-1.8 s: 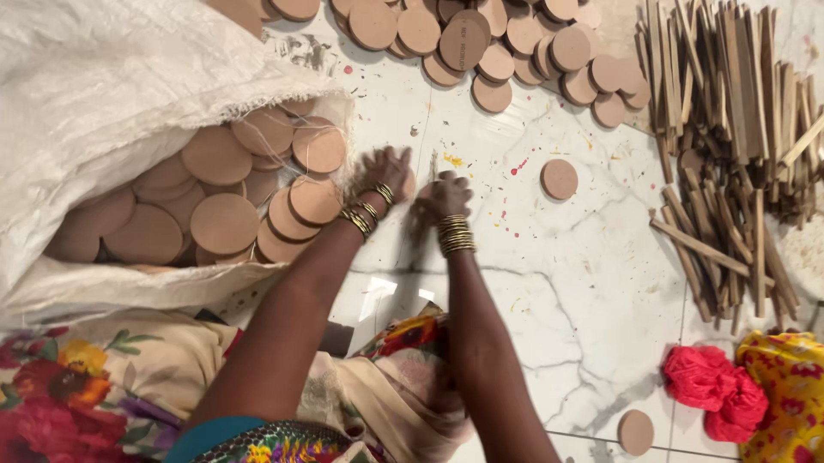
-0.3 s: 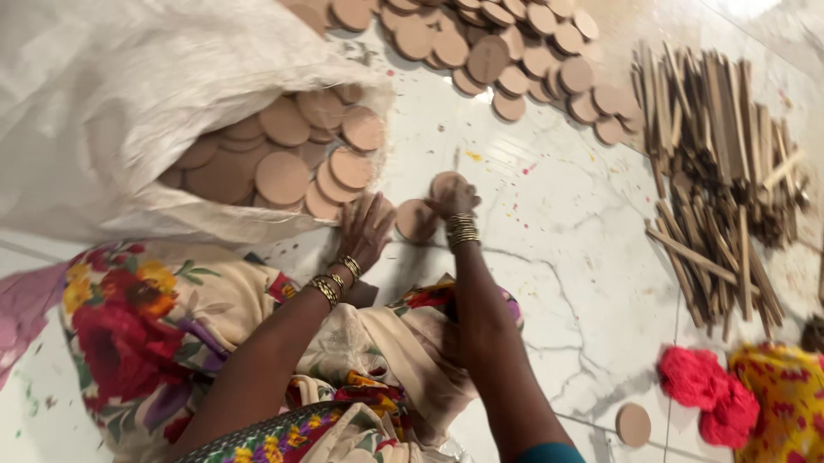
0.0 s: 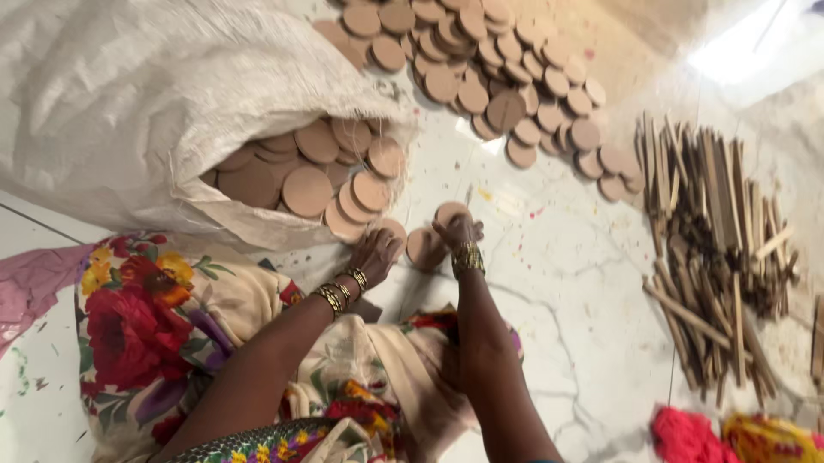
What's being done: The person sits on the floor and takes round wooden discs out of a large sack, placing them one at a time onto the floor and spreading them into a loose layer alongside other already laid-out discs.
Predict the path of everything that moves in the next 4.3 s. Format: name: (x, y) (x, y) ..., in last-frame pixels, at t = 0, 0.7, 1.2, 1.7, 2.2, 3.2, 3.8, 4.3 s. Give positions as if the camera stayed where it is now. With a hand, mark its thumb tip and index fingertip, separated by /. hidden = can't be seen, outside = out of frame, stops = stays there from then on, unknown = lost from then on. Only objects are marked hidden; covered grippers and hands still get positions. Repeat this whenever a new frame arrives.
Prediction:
large white woven sack: (174, 116) (174, 116) (174, 116) (174, 116) (174, 116) (122, 92) (152, 104) (158, 122)
round wooden disc: (451, 217) (459, 227) (414, 257) (425, 223) (381, 234) hidden hidden hidden
round wooden disc: (426, 247) (426, 247) (411, 267) (424, 227) (378, 242) hidden hidden hidden
round wooden disc: (388, 237) (383, 244) (380, 257) (381, 212) (371, 239) hidden hidden hidden
left hand: (397, 258)/(401, 237) (389, 270)/(378, 216) (384, 281)/(388, 226) (386, 194)/(372, 195) (374, 191)/(377, 203) (277, 86)/(287, 104) (297, 140)/(298, 148) (332, 126)/(320, 121)
right hand: (426, 227)/(450, 217) (458, 212)/(470, 208) (404, 257)/(417, 239) (441, 218)/(438, 213) (388, 226)/(389, 204) (254, 128)/(260, 132) (399, 162)/(420, 159) (320, 125)/(341, 103)

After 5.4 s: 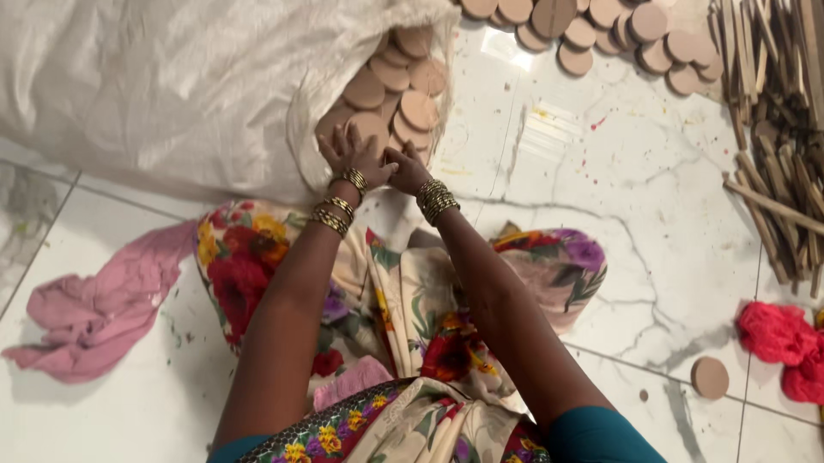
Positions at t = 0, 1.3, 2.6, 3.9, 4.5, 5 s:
large white woven sack: (206, 90) (185, 69) (220, 98) stops
left hand: (396, 166)/(374, 134) (380, 167)/(372, 116) (382, 180)/(386, 122) (376, 177)/(386, 138) (365, 172)/(387, 143) (367, 175)/(388, 145)
right hand: (361, 170)/(365, 136) (354, 85)/(382, 86) (405, 146)/(412, 139) (539, 251)/(540, 247) (509, 316)/(512, 309) (504, 317)/(506, 308)

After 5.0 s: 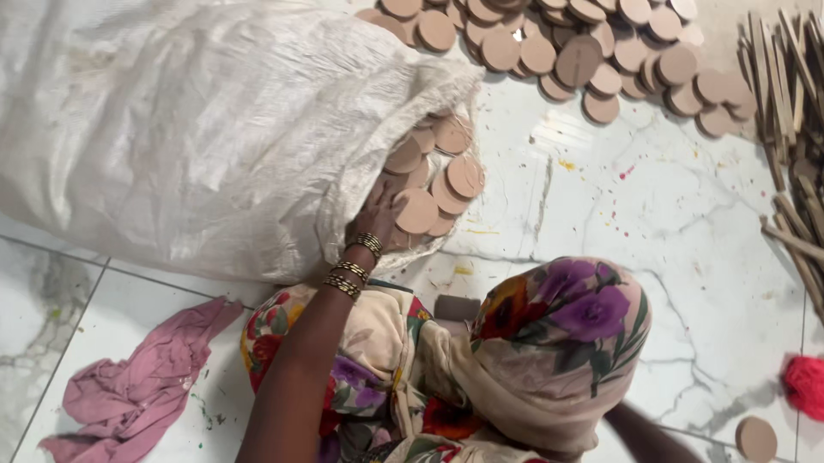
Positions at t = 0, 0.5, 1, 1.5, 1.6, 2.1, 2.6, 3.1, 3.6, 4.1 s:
round wooden disc: hidden hidden hidden (618, 273) (618, 273) (618, 273) (498, 178) (510, 161) (509, 157) (500, 121)
round wooden disc: hidden hidden hidden (553, 315) (563, 306) (463, 107) stops
round wooden disc: (756, 439) (756, 439) (756, 439) (756, 439) (756, 439) (756, 439) (756, 439) (738, 403) (599, 234) (509, 117)
left hand: (389, 227)/(410, 197) (389, 223)/(403, 187) (390, 241)/(404, 201) (395, 256)/(412, 218) (401, 256)/(416, 220) (431, 236)/(434, 219) (479, 213)/(485, 178) (494, 191)/(490, 154) (499, 186)/(500, 146) (496, 151)/(476, 112)
right hand: (533, 371)/(534, 360) (526, 386)/(526, 372) (528, 387)/(529, 369) (524, 314)/(533, 295) (532, 297)/(543, 278) (576, 214)/(597, 195) (668, 259)/(697, 254) (721, 362)/(757, 396) (576, 238)/(585, 227) (531, 88)/(549, 64)

